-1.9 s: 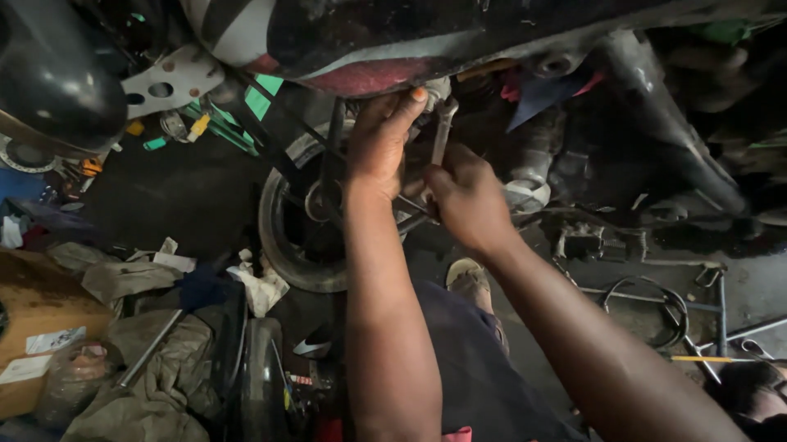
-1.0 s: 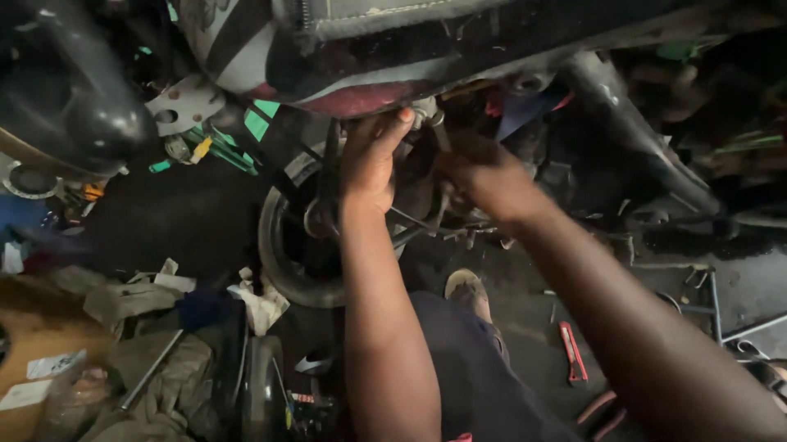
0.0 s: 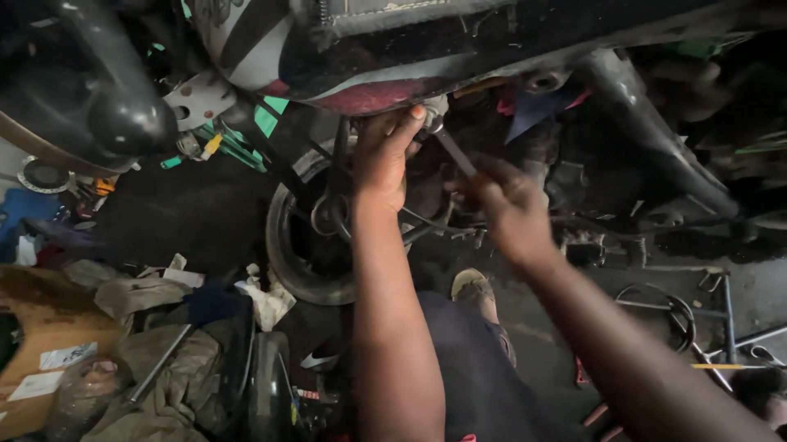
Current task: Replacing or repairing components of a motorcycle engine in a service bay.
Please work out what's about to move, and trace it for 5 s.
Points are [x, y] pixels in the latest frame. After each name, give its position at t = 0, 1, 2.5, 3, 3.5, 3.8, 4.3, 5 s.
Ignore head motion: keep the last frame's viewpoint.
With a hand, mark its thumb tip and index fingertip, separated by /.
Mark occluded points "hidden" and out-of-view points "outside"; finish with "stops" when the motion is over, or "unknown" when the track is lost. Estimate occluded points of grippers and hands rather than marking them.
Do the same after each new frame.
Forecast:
silver combination wrench: [460, 157] [429, 161] [439, 149] [501, 116] [447, 154] [443, 155] [459, 150] [479, 130]
right hand: [477, 181]/[462, 155] [415, 194]/[414, 198] [436, 176]/[430, 173] [535, 114]/[532, 130] [447, 172]/[438, 166] [444, 170]/[439, 163] [465, 161]/[457, 156] [496, 170]/[490, 158]

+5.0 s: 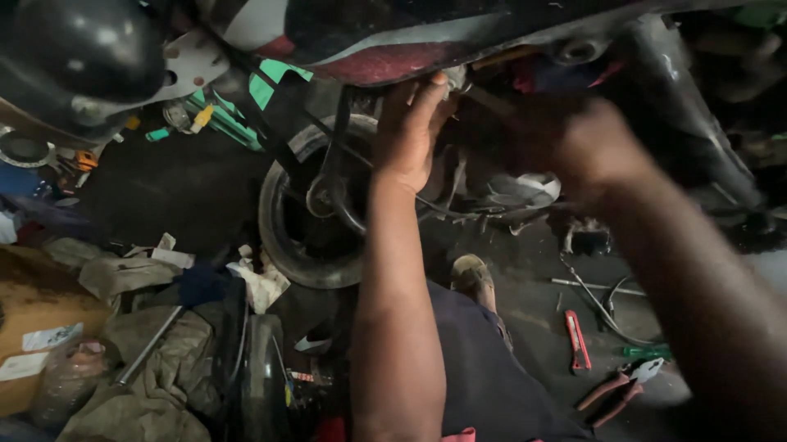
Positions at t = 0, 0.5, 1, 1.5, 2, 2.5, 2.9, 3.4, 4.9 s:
silver combination wrench: [498, 106] [517, 79] [494, 121] [510, 94] [498, 115] [462, 124] [459, 122] [459, 116] [466, 113]
right hand: [514, 150]/[508, 137] [557, 82]/[545, 71] [522, 148]/[512, 114] [551, 81]/[546, 82] [523, 124]/[506, 117] [460, 138]/[448, 132] [453, 122]/[440, 121] [457, 151]/[443, 133] [455, 152]/[447, 143]

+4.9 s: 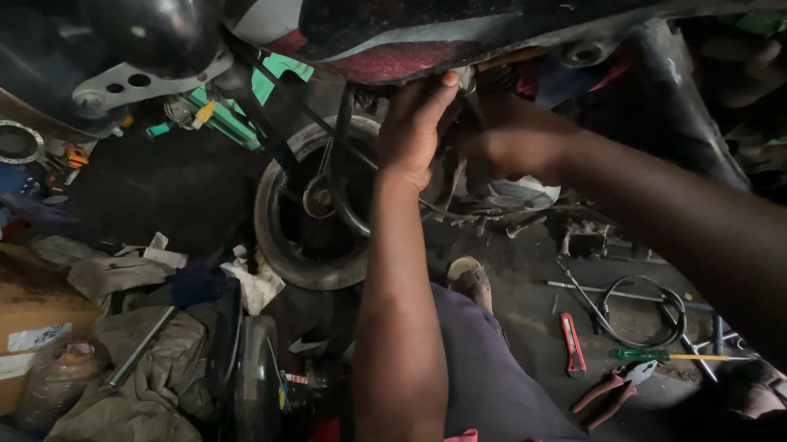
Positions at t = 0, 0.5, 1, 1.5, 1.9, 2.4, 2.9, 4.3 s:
silver combination wrench: [476, 113] [478, 113] [479, 113] [473, 121] [459, 112] [454, 147] [449, 152] [464, 155]
right hand: [465, 151]/[456, 142] [472, 155]/[461, 146] [508, 176]/[480, 141] [476, 135]/[461, 123] [455, 132]/[456, 119] [453, 105]/[439, 111] [444, 109]/[442, 110] [449, 112]/[443, 121]

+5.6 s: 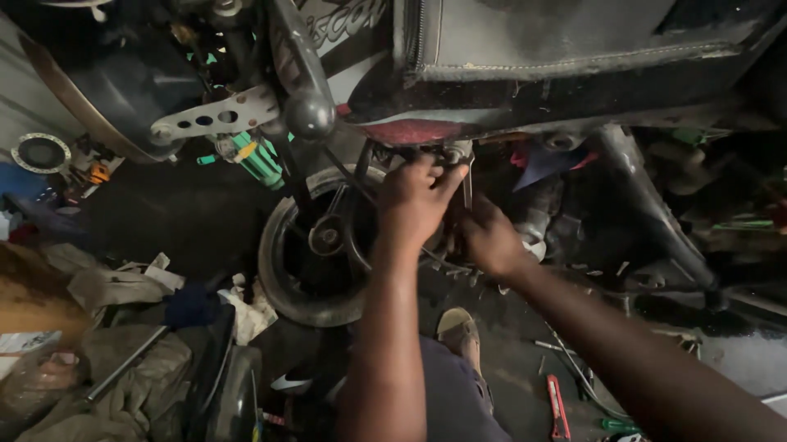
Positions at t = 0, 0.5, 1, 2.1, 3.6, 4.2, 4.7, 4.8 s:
silver combination wrench: [469, 190] [471, 296] outside hidden hidden hidden hidden hidden
coiled black cable: [603, 393] [603, 393] [603, 393] [603, 393] [752, 398] outside hidden hidden
small metal fuel tap part: hidden hidden [446, 179] [685, 308] [693, 263] hidden hidden hidden
left hand: [468, 169]/[441, 169] [466, 162]/[447, 175] [463, 160]/[459, 182] [706, 314]/[670, 327] [728, 265]/[693, 275] outside/[757, 265] outside/[755, 253] outside/[779, 268]
right hand: [461, 216]/[455, 212] [479, 322]/[476, 324] outside [599, 429]/[608, 427] [605, 414]/[615, 411] outside/[653, 415] unknown

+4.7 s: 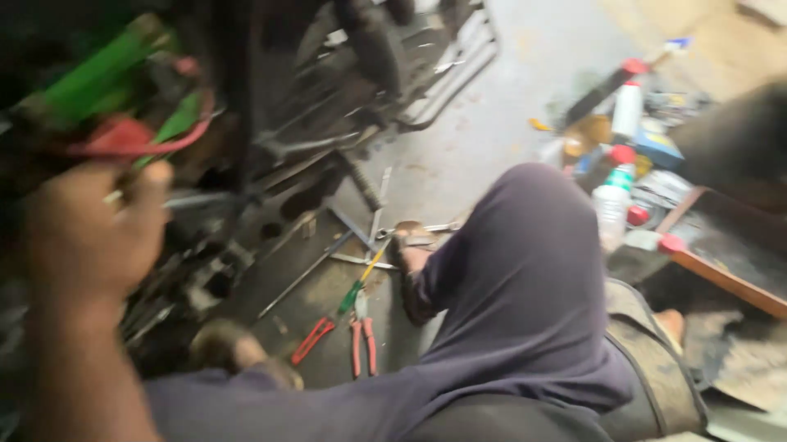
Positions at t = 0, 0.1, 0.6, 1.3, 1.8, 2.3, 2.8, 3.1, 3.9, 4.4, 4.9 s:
red-handled pliers: [362, 336] [362, 336] [362, 336] [351, 343] [349, 313] [385, 264] [412, 237] [452, 226] [379, 265] [385, 275] [363, 249]
red utility knife: [312, 340] [312, 340] [312, 340] [312, 340] [296, 347] [340, 306] [356, 244] hidden hidden [341, 236] [314, 280]
green-handled screwdriver with yellow shaft: [360, 284] [360, 284] [360, 284] [360, 284] [356, 286] [372, 267] [359, 239] [365, 229] [380, 205] [342, 230] [305, 282]
silver T socket wrench: [378, 223] [378, 223] [378, 223] [378, 223] [378, 223] [378, 223] [378, 223] [378, 223] [378, 223] [380, 291] [362, 228]
small metal fuel tap part: hidden hidden [74, 196] [72, 242] [97, 230] [105, 256] [134, 217] [130, 229] [160, 209] [170, 210] [196, 215]
left hand: [154, 167]/[145, 188] [168, 168]/[155, 193] [101, 172]/[104, 191] [97, 223]/[91, 233] [94, 225]/[90, 239] [114, 261]/[92, 246] [133, 220]/[117, 223] [128, 230]/[115, 232] [177, 207]/[169, 195] [188, 203]/[172, 197] [214, 212]/[204, 210]
right hand: [692, 215]/[668, 196] [689, 186]/[666, 170] [461, 274]/[443, 257] [340, 320]/[358, 314] [310, 343]/[307, 337] [345, 300]/[350, 294] [369, 249]/[376, 249] [408, 226]/[411, 231] [364, 211]/[385, 225] [350, 246]/[354, 243] [321, 272]/[322, 264]

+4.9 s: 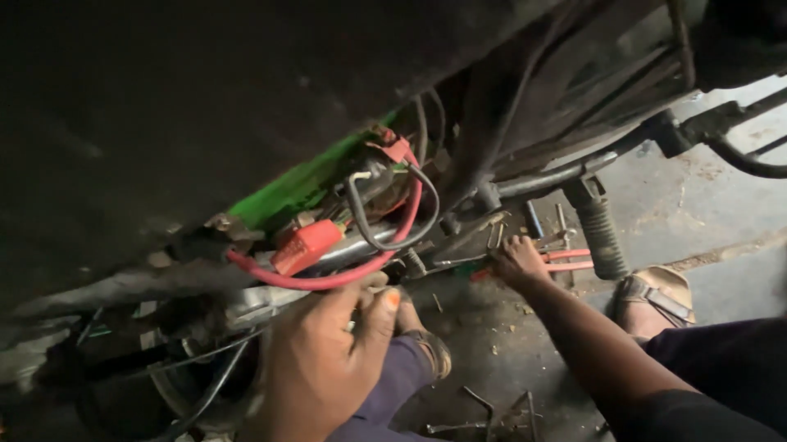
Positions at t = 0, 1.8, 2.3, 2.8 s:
blue-handled T socket wrench: [536, 233] hidden hidden outside
silver T socket wrench: [563, 236] hidden hidden outside

